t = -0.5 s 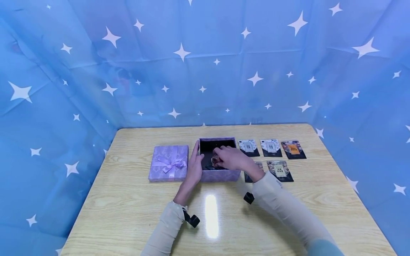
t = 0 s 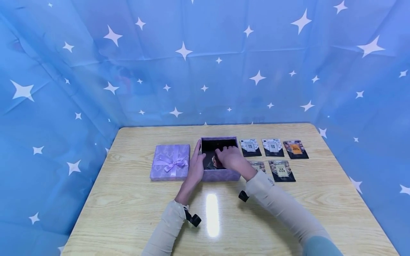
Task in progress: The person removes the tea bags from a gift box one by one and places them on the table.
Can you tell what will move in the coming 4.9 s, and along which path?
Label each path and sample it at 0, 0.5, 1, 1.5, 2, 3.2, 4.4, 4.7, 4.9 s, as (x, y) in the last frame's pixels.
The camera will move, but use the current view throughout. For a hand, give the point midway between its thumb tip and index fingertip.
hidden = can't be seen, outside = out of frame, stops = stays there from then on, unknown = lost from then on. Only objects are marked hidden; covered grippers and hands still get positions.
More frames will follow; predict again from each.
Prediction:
dark tea bag packet with red label: (215, 161) (215, 159) (212, 159) (214, 155) (218, 150) (245, 147) (293, 162) (302, 166) (303, 169)
right hand: (224, 154) (224, 154) (218, 156) (220, 157) (226, 150) (258, 146) (304, 155) (312, 159) (315, 160)

